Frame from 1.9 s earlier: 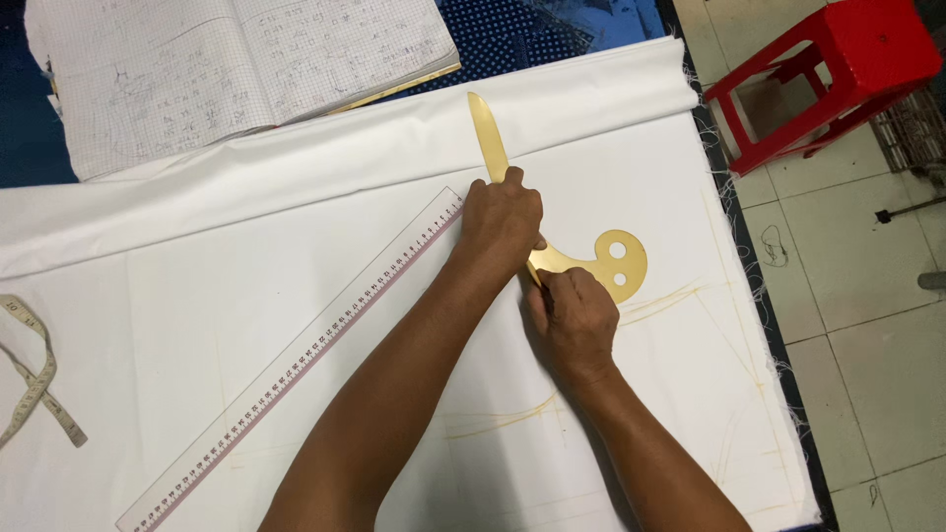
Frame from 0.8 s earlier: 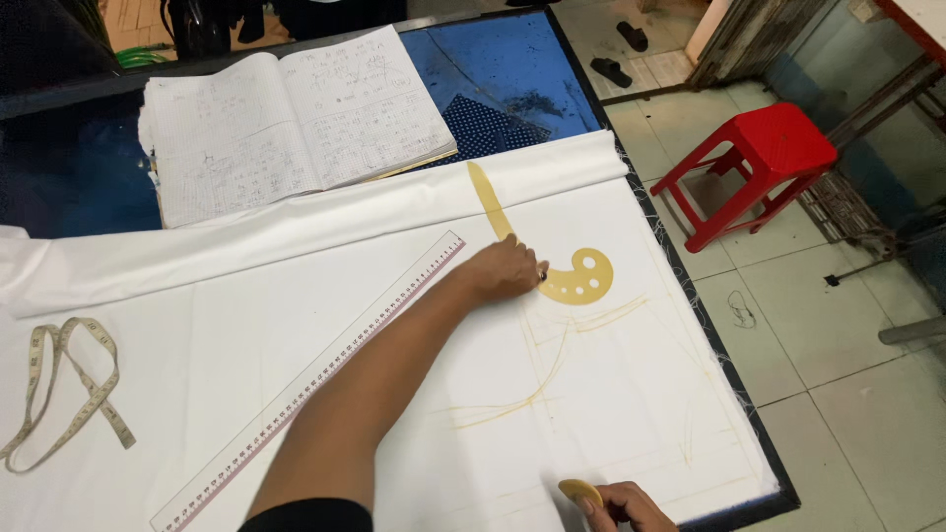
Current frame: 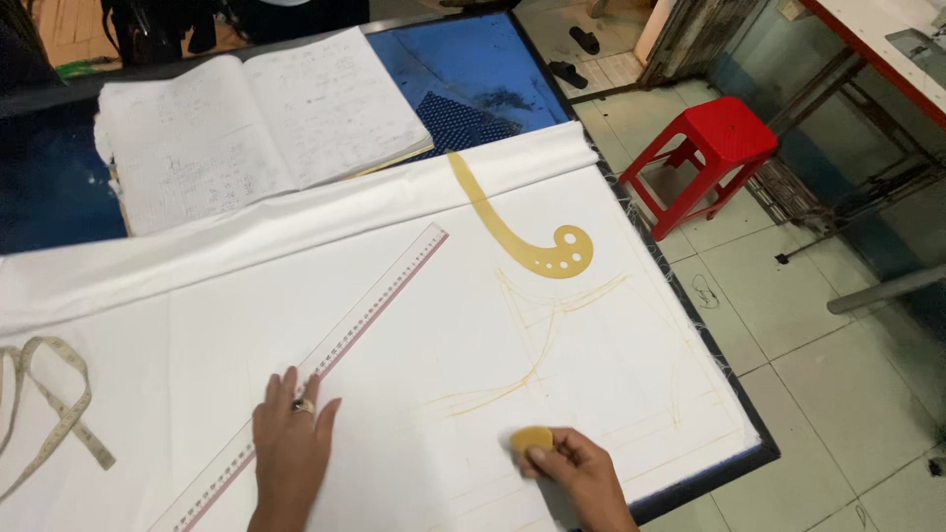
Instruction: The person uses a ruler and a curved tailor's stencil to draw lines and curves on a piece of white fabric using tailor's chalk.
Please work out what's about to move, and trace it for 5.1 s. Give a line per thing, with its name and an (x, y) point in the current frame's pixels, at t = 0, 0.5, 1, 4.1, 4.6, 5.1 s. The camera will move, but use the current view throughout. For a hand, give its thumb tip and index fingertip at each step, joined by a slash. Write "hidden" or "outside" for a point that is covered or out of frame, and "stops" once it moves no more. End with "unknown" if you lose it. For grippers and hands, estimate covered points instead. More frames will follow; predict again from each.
clear straight ruler with pink edge: (303, 380) (319, 359) (412, 449) (427, 309) (432, 307) (446, 288)
yellow tailor's chalk: (532, 440) (535, 416) (568, 422) hidden hidden hidden
left hand: (337, 403)/(318, 376) (307, 386)/(289, 374) (384, 508)/(368, 490) (475, 474)/(433, 421) (476, 475)/(433, 421) (479, 482)/(435, 419)
right hand: (533, 454)/(528, 439) (540, 419)/(533, 411) (577, 419)/(570, 416) (495, 439)/(485, 405) (494, 433)/(494, 425) (529, 396)/(531, 398)

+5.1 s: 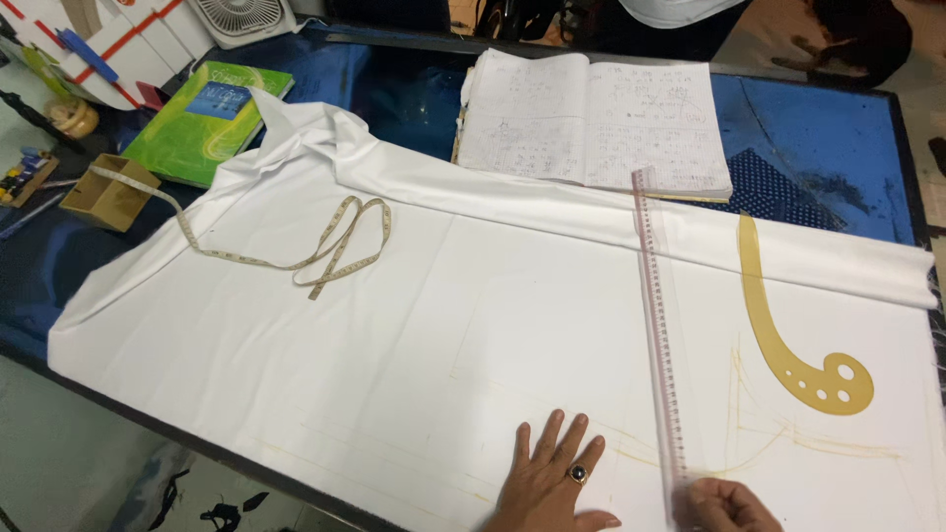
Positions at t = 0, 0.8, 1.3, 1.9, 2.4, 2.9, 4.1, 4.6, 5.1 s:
clear straight ruler with pink edge: (664, 332) (648, 341) (646, 343) (647, 340) (652, 324) stops
left hand: (614, 522)/(599, 438) outside/(599, 457) outside/(598, 458) (610, 486)/(616, 460) (613, 471)/(620, 444) (616, 461)/(623, 436) (610, 367)/(636, 354) stops
right hand: (697, 486)/(696, 489) (633, 496)/(639, 490) (624, 498)/(638, 498) (628, 500)/(637, 500) (626, 481)/(638, 484) (628, 472)/(641, 475) stops

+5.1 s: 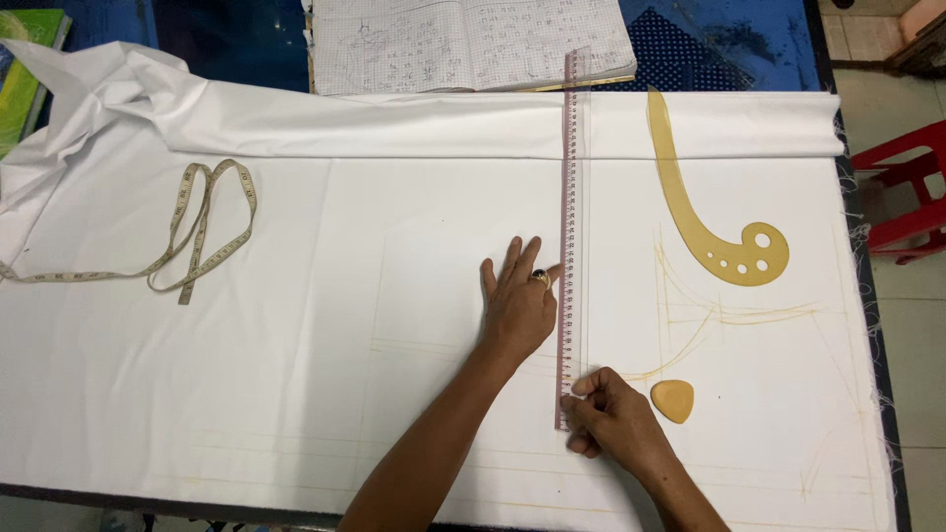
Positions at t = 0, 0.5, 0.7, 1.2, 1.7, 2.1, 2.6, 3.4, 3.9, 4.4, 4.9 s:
clear straight ruler with pink edge: (573, 236) (575, 237) (575, 238) (575, 238) (576, 239) (605, 229) (649, 209) (649, 209) (649, 209) (658, 226) (598, 260)
yellow tailor's chalk: (673, 399) (673, 399) (673, 399) (673, 399) (673, 399) (672, 399) (671, 399) (570, 241) (649, 310) (662, 418) (662, 418)
left hand: (539, 290)/(559, 269) (540, 285)/(560, 265) (542, 286)/(560, 265) (543, 285)/(560, 261) (543, 285)/(561, 258) (542, 281)/(559, 261) (551, 284)/(560, 260) (555, 288)/(562, 260) (556, 286)/(557, 258) (422, 302)/(385, 268) (462, 299)/(454, 255)
right hand: (566, 398)/(580, 396) (569, 399)/(581, 398) (567, 399)/(581, 398) (567, 399)/(581, 398) (566, 400)/(581, 399) (650, 379)/(650, 383) (660, 411)/(687, 386) (571, 243)/(567, 238) (653, 319)/(661, 327) (701, 365)/(735, 359) (715, 396)/(698, 385)

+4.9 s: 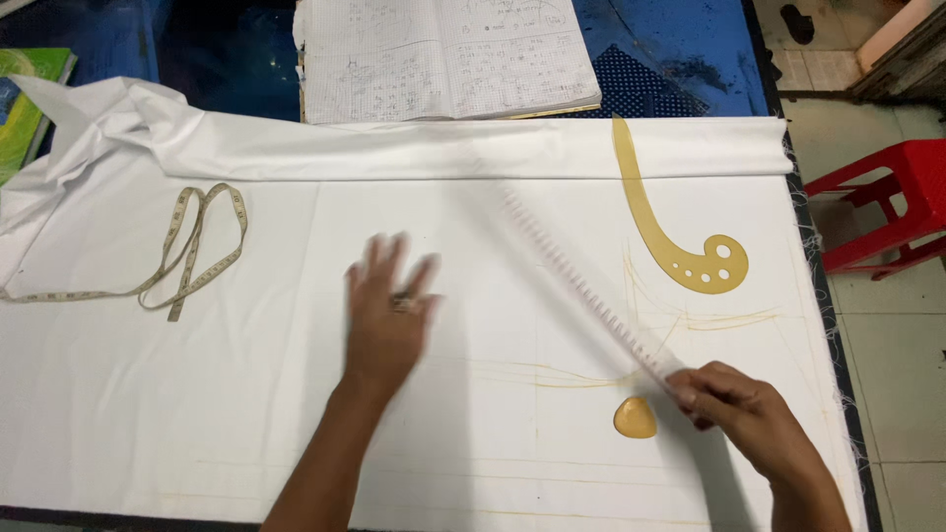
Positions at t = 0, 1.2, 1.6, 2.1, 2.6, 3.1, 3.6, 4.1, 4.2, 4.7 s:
clear straight ruler with pink edge: (569, 270) (523, 288) (524, 289) (527, 291) (524, 293) (515, 292) (415, 340) (448, 313) (448, 307) (448, 295)
yellow tailor's chalk: (634, 418) (631, 416) (603, 329) (551, 249) (589, 385) (683, 392) (717, 293) (660, 245) (652, 245) (650, 244)
left hand: (439, 305)/(430, 263) (524, 272)/(516, 269) (523, 280)/(516, 278) (525, 285)/(518, 276) (526, 281)/(517, 276) (520, 274)/(508, 270) (459, 344)/(424, 339) (448, 307)/(427, 313) (452, 302)/(432, 307) (451, 289)/(431, 294)
right hand: (680, 394)/(665, 385) (627, 427)/(645, 404) (597, 337)/(607, 342) (553, 253)/(558, 240) (592, 393)/(590, 370) (677, 398)/(671, 398) (714, 301)/(707, 290) (664, 258)/(648, 252) (656, 255)/(640, 252) (648, 256)/(639, 253)

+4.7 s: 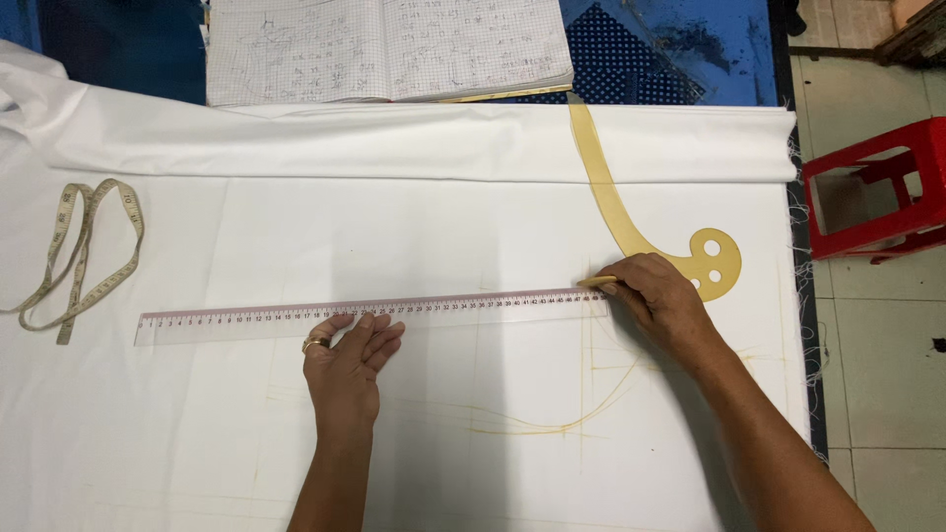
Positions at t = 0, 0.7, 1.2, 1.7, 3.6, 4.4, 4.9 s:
clear straight ruler with pink edge: (372, 316) (362, 318) (353, 389) (349, 433) hidden (332, 289) (290, 286)
yellow tailor's chalk: (597, 281) (649, 283) (600, 394) (616, 442) (522, 445) stops
left hand: (368, 317)/(348, 318) (364, 322)/(337, 325) (324, 387)/(320, 387) (315, 430)/(310, 431) (322, 412)/(295, 346) (216, 396)/(170, 361) (279, 431)/(261, 387)
right hand: (602, 284)/(593, 278) (654, 289)/(653, 281) (612, 404)/(602, 396) (619, 448)/(615, 445) unknown

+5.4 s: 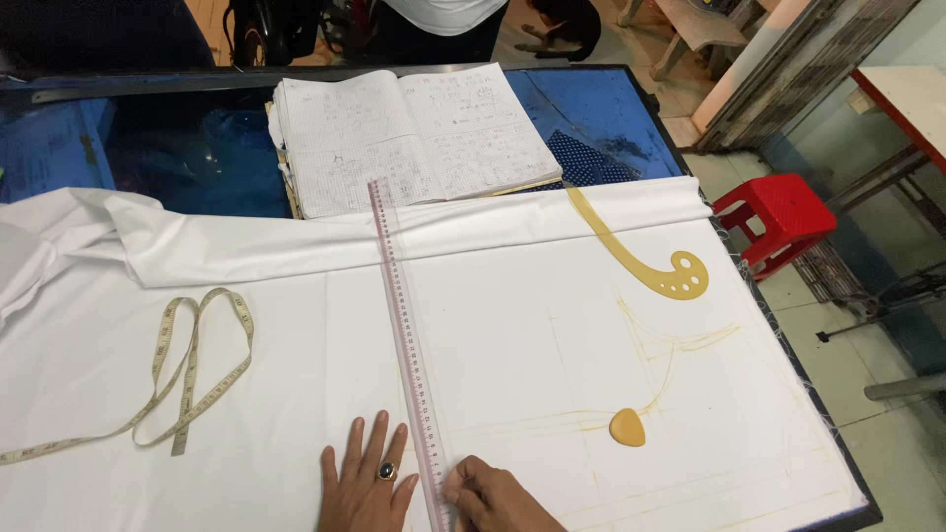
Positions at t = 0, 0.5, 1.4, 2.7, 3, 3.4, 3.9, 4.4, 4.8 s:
clear straight ruler with pink edge: (412, 352) (402, 351) (405, 341) (410, 336) (410, 327) stops
left hand: (415, 476)/(404, 426) (409, 481)/(394, 432) (411, 507)/(403, 452) (413, 479)/(416, 450) (412, 469)/(417, 440) (402, 414)/(408, 397) (390, 367)/(409, 345) (394, 357)/(408, 339) (396, 353)/(409, 330)
right hand: (446, 487)/(455, 498) (451, 489)/(454, 496) (432, 503)/(440, 512) (433, 501)/(443, 513) (432, 489)/(442, 500) stops

